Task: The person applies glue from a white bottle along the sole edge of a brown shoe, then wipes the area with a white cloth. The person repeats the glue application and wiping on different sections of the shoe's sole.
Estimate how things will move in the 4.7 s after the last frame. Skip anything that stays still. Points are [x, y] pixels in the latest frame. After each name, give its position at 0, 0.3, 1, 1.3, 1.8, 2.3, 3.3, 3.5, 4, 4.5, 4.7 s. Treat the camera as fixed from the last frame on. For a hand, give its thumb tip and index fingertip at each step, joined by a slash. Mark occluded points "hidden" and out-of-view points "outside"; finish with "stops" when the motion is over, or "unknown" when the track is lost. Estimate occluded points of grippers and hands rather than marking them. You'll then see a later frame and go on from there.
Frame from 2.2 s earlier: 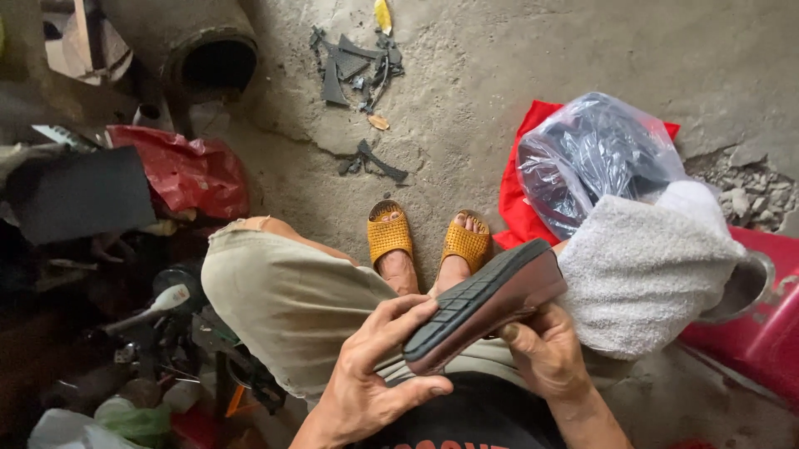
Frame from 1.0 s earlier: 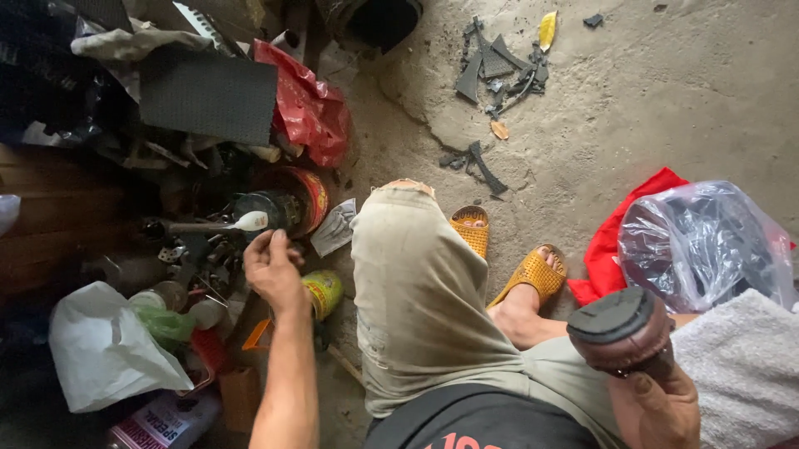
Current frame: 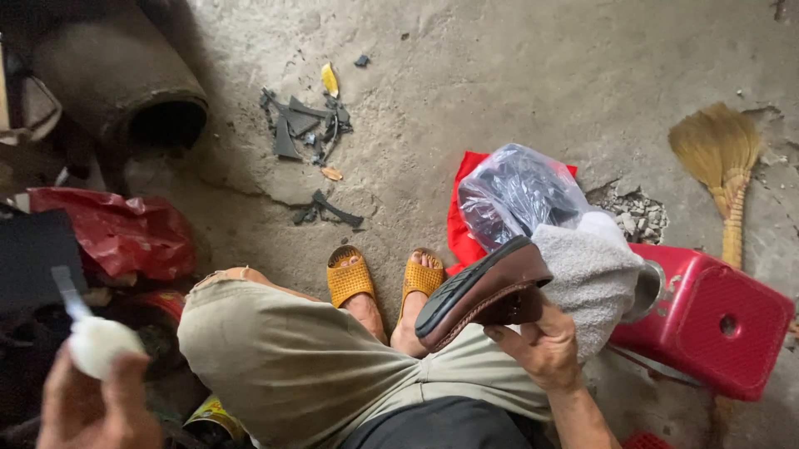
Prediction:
brown leather shoe: [487, 292] [510, 291] [508, 290] [502, 291] [503, 287] [508, 285] stops
white glue bottle: [102, 343] [281, 387] [412, 390] [411, 393] [413, 388] [423, 379] [444, 368] [444, 366] [445, 366] [454, 365] [455, 362]
left hand: [132, 354]/[86, 337] [278, 409]/[258, 366] [404, 412]/[384, 362] [401, 406]/[383, 364] [402, 402]/[384, 357] [406, 395]/[391, 351] [424, 380]/[408, 344] [424, 375]/[410, 342] [422, 373]/[411, 341] [431, 377]/[416, 344] [432, 374]/[420, 339]
right hand: [488, 329]/[494, 305] [513, 328]/[529, 323] [515, 322]/[518, 304] [510, 324]/[512, 306] [510, 322]/[514, 298] [516, 321]/[519, 297] stops

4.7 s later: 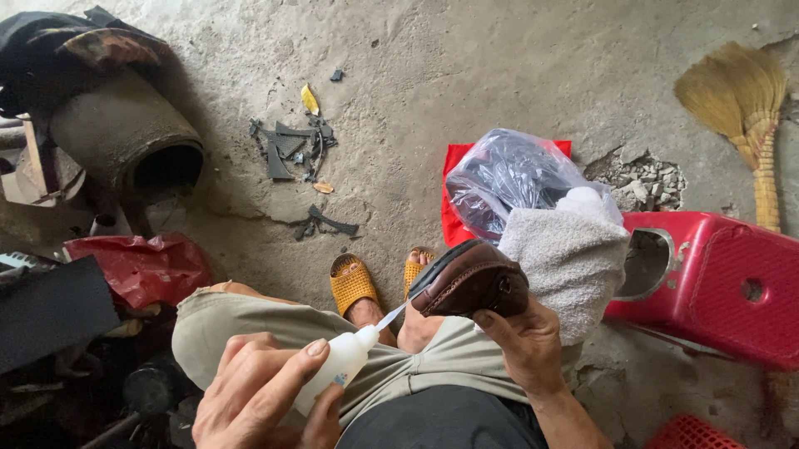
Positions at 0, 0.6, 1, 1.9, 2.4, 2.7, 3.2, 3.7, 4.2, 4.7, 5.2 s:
brown leather shoe: [469, 279] [475, 281] [470, 285] [472, 287] [460, 297] [464, 294] [470, 291] [467, 294] stops
white glue bottle: [336, 365] [335, 375] [358, 350] [357, 352] [384, 321] [396, 312] [395, 315] [397, 316] [404, 297] [412, 291] [401, 310]
left hand: [340, 378]/[317, 346] [336, 384]/[313, 352] [367, 368]/[337, 333] [362, 365]/[335, 333] [389, 335]/[367, 301] [400, 325]/[378, 295] [399, 327]/[380, 295] [401, 328]/[382, 295] [408, 312]/[384, 280] [412, 304]/[396, 275] [403, 322]/[384, 293]
right hand: [478, 315]/[481, 286] [491, 315]/[483, 280] [483, 318]/[473, 283] [492, 317]/[479, 292] [495, 314]/[472, 290] [498, 313]/[473, 289] [502, 313]/[477, 273] [505, 309]/[480, 284] [507, 311]/[482, 295] stops

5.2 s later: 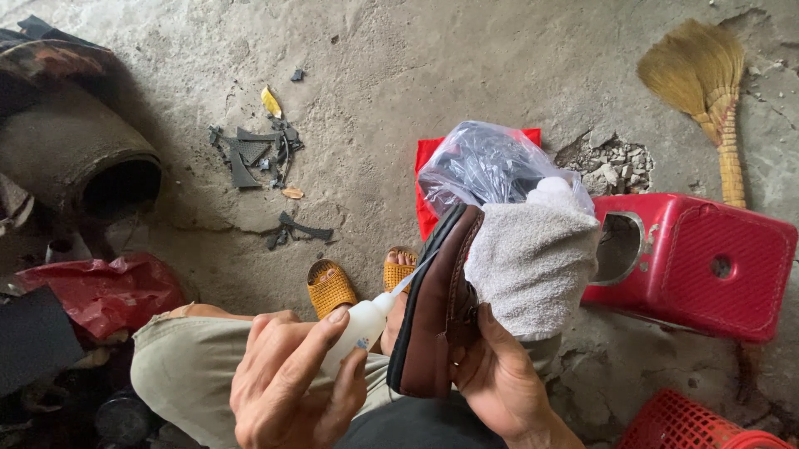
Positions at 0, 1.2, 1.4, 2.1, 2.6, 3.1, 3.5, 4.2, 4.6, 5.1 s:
brown leather shoe: [436, 302] [443, 298] [446, 297] [458, 289] [469, 282] [478, 279] [480, 276] [479, 273] [482, 277] [487, 277]
white glue bottle: [357, 332] [370, 332] [369, 335] [374, 346] [374, 350] [372, 353] [399, 326] [412, 313] [414, 323] [413, 331]
left hand: [361, 344]/[337, 315] [371, 347]/[346, 318] [371, 350]/[346, 320] [378, 357]/[356, 330] [381, 359]/[360, 332] [378, 366]/[354, 337] [405, 343]/[379, 310] [416, 329]/[396, 296] [418, 340]/[395, 309] [419, 346]/[396, 316]
right hand: [484, 311]/[461, 298] [492, 308]/[468, 296] [495, 306]/[471, 291] [508, 303]/[483, 285] [517, 299]/[492, 279] [524, 294]/[499, 276] [525, 294]/[493, 274] [526, 294]/[489, 273] [529, 297]/[493, 276] [533, 299]/[499, 282]

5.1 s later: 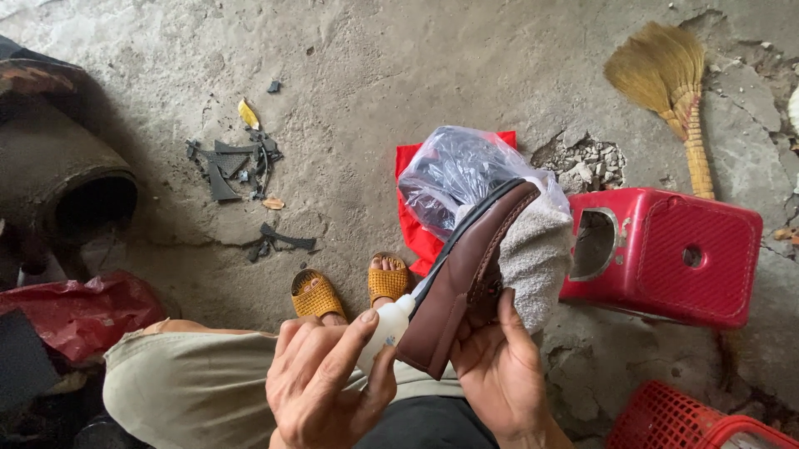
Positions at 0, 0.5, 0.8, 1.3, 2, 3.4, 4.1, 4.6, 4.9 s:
brown leather shoe: [464, 276] [470, 274] [471, 272] [473, 268] [480, 265] [490, 259] [500, 257] [511, 254] [517, 252]
white glue bottle: [386, 331] [389, 332] [391, 330] [383, 340] [366, 369] [372, 376] [377, 365] [371, 376] [368, 381]
left hand: [393, 346]/[368, 316] [395, 349]/[371, 318] [395, 345]/[375, 314] [389, 354]/[367, 327] [374, 381]/[350, 355] [379, 395]/[357, 362] [383, 374]/[365, 348] [377, 387]/[357, 362] [375, 394]/[356, 367]
right hand: [509, 294]/[476, 280] [513, 294]/[482, 279] [515, 294]/[484, 279] [518, 292]/[486, 274] [527, 289]/[500, 268] [538, 291]/[519, 277] [545, 291]/[517, 266] [553, 290]/[526, 264] [557, 289]/[532, 261]

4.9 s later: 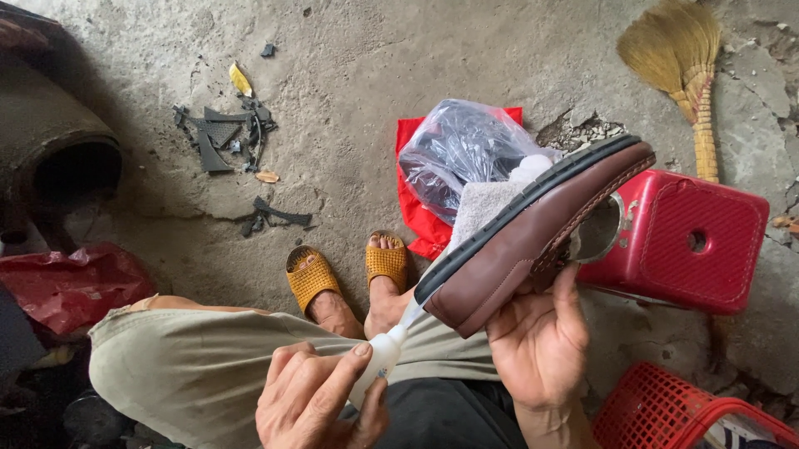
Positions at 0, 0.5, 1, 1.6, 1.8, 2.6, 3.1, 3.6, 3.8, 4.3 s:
brown leather shoe: [529, 233] [521, 232] [431, 254] [408, 253] [403, 259] [409, 258] [570, 248] [531, 223] stops
white glue bottle: [376, 363] [345, 360] [350, 292] [324, 297] [321, 298] [322, 296] [467, 247] [364, 289] [381, 303] [412, 296]
left hand: [382, 377]/[363, 349] [343, 379]/[333, 340] [326, 302]/[355, 286] [304, 309]/[330, 288] [304, 309]/[328, 289] [305, 308]/[327, 290] [442, 254]/[464, 241] [361, 307]/[344, 277] [387, 319]/[365, 289] [417, 306]/[401, 279]
right hand: [570, 273]/[546, 243] [567, 265]/[542, 242] [480, 288]/[463, 266] [418, 298]/[417, 298] [405, 302]/[398, 295] [405, 298]/[401, 275] [531, 279]/[537, 283] [496, 259]/[511, 224] [491, 258]/[503, 231] [491, 257]/[513, 221]

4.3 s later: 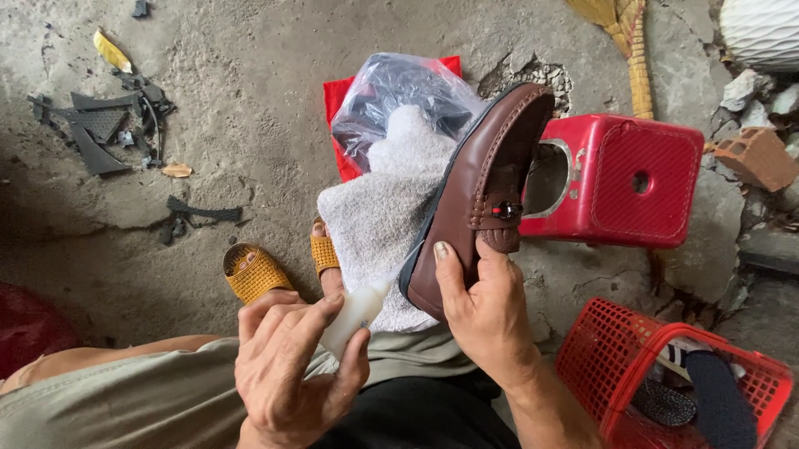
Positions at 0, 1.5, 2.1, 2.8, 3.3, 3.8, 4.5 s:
brown leather shoe: [479, 200] [492, 207] [496, 210] [504, 218] [514, 236] [513, 243] [485, 247]
white glue bottle: [353, 318] [386, 314] [387, 328] [372, 283] [398, 290] [405, 308] [398, 292]
left hand: [362, 329]/[337, 300] [399, 328]/[373, 301] [400, 340]/[375, 317] [357, 304]/[366, 277] [382, 310]/[404, 280] [388, 331]/[401, 299] [386, 312]/[401, 285]
right hand: [440, 249]/[460, 203] [450, 259]/[459, 225] [457, 261]/[467, 227] [476, 276]/[472, 266] [483, 300]/[470, 299] [480, 304]/[467, 299] [465, 303]/[453, 302]

